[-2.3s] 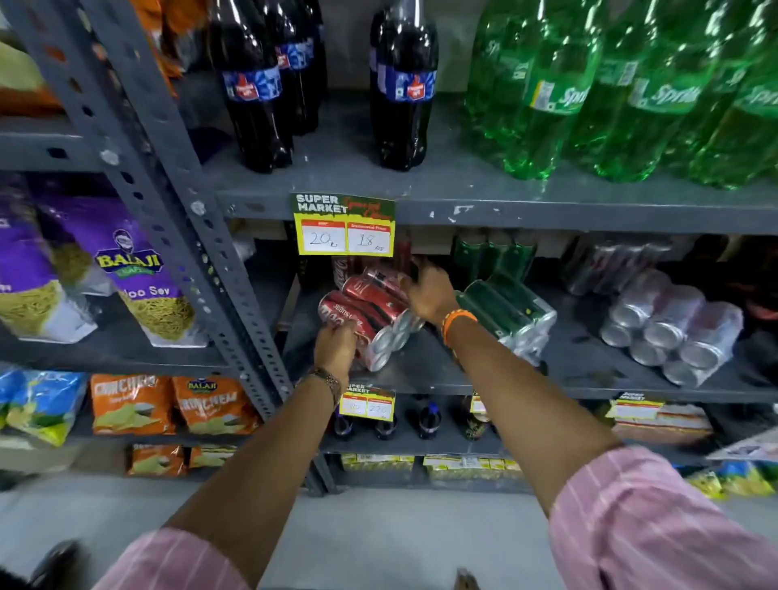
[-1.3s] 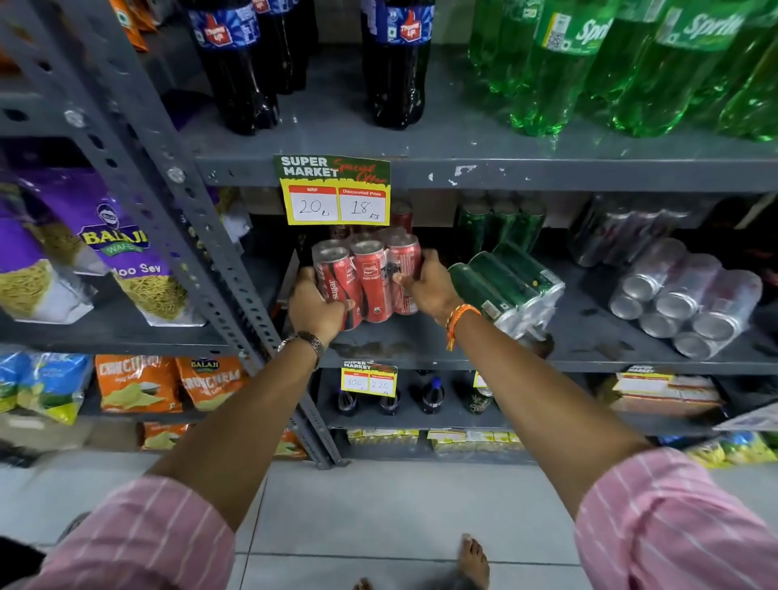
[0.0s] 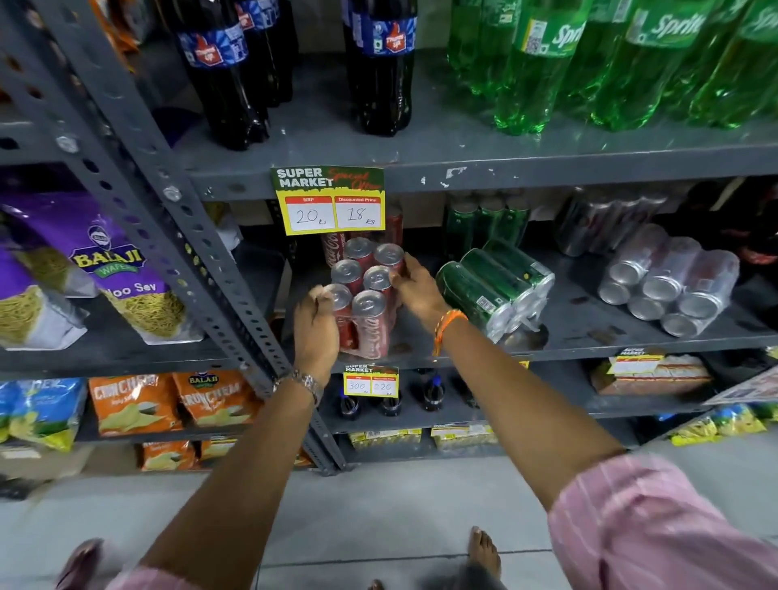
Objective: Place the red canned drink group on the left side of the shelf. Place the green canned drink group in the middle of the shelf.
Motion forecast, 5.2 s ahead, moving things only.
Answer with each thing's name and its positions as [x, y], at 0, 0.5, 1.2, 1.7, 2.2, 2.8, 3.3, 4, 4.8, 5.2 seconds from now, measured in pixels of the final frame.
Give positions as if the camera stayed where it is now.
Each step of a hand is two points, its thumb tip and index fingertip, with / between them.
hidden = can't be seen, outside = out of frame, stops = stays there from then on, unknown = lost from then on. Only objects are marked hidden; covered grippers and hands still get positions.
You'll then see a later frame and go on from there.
red Coca-Cola can six-pack: [363, 298] [364, 296] [367, 313] [360, 303] [336, 308] stops
green Sprite can six-pack: [496, 290] [496, 290] [496, 290] [496, 290] [516, 290] [522, 284] [542, 268] [553, 285] [547, 285] [539, 285]
left hand: [331, 288]/[333, 290] [355, 224]/[353, 222] [319, 297]/[332, 307] [309, 286]/[320, 292] [480, 289]/[461, 273] [492, 283]/[483, 286] [514, 291]/[485, 276] [501, 255]/[462, 248] [501, 237]/[493, 247] [514, 214]/[498, 233]
right hand: [386, 274]/[387, 262] [360, 309]/[387, 307] [411, 282]/[400, 276] [402, 272]/[391, 268] [520, 241]/[525, 243] [511, 251]/[516, 261] [550, 269]/[550, 260] [568, 300]/[585, 286] [567, 257]/[562, 257] [562, 293]/[562, 292]

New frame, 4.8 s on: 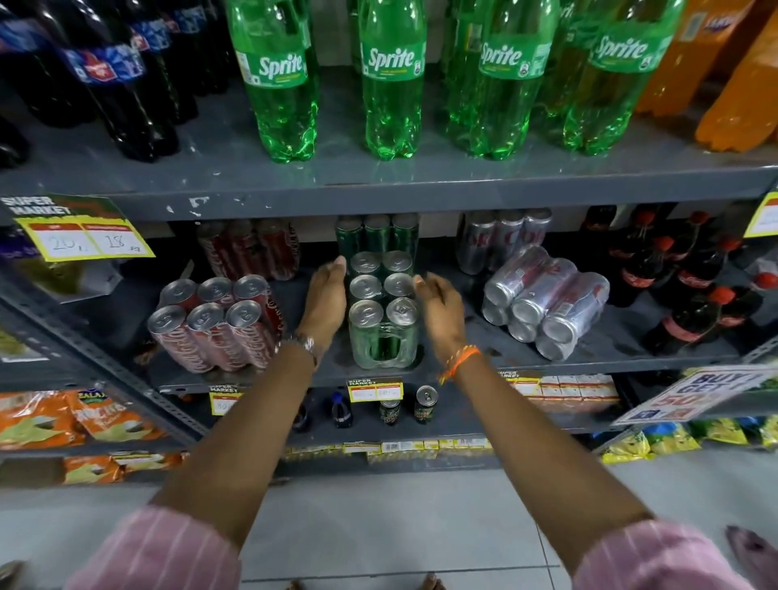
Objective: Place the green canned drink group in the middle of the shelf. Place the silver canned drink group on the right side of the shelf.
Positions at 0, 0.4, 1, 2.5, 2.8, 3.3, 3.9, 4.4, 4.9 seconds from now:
silver Diet Coke can six-pack: [546, 300] [546, 300] [546, 300] [545, 300] [540, 303] [542, 281] [541, 298] [548, 296] [545, 303]
left hand: [343, 260]/[351, 268] [370, 235]/[371, 253] [312, 288]/[328, 300] [548, 257]/[532, 279] [541, 259]/[517, 278] [524, 289]/[500, 267] [521, 325]/[498, 297] [524, 249]/[518, 250] [520, 286]/[519, 289]
right hand: [412, 280]/[421, 279] [401, 318]/[415, 315] [413, 279]/[406, 274] [589, 285]/[594, 305] [581, 282]/[591, 299] [584, 278]/[599, 279] [574, 323]/[593, 302] [566, 309]/[599, 306] [597, 272]/[590, 269]

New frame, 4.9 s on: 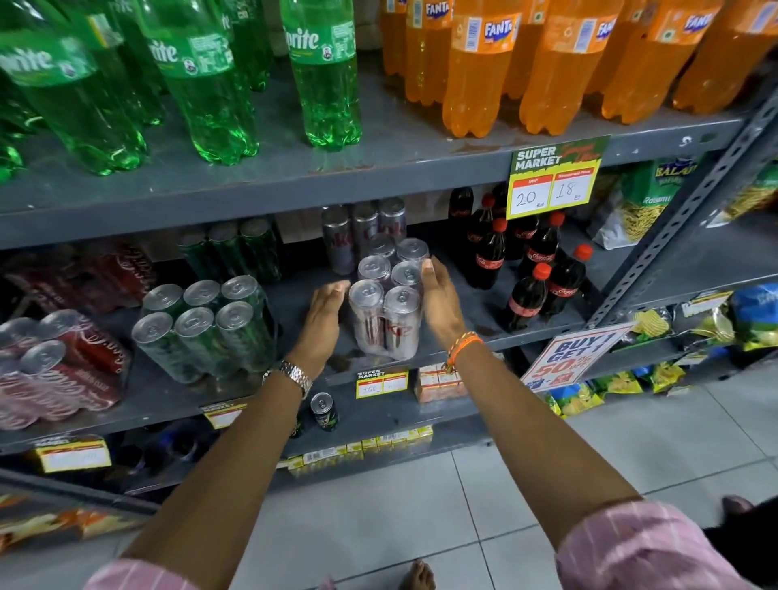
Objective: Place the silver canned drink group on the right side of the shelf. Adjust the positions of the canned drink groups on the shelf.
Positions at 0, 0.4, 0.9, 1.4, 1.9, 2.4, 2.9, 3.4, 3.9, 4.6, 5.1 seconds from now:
red Coca-Cola can six-pack: [56, 367] [56, 367] [56, 367] [56, 367] [56, 367] [56, 367] [56, 367] [56, 367] [56, 367] [56, 367] [77, 362]
green Sprite can six-pack: [204, 328] [204, 328] [204, 328] [204, 328] [204, 328] [204, 328] [204, 328] [208, 332] [215, 336] stops
left hand: [343, 287]/[356, 289] [386, 226]/[385, 232] [339, 258]/[347, 269] [365, 331]/[345, 307] [382, 338]/[352, 324] [378, 339]/[351, 325] [194, 363]/[156, 352] [191, 365]/[158, 337] [193, 375]/[168, 354] outside outside
right hand: [422, 263]/[428, 259] [396, 308]/[411, 306] [442, 276]/[429, 270] [439, 279]/[437, 283] [421, 314]/[428, 299] [423, 321]/[431, 306] [312, 327]/[324, 310] [242, 347]/[260, 325] [251, 356]/[269, 333] [35, 413]/[63, 366] [41, 397]/[76, 369]

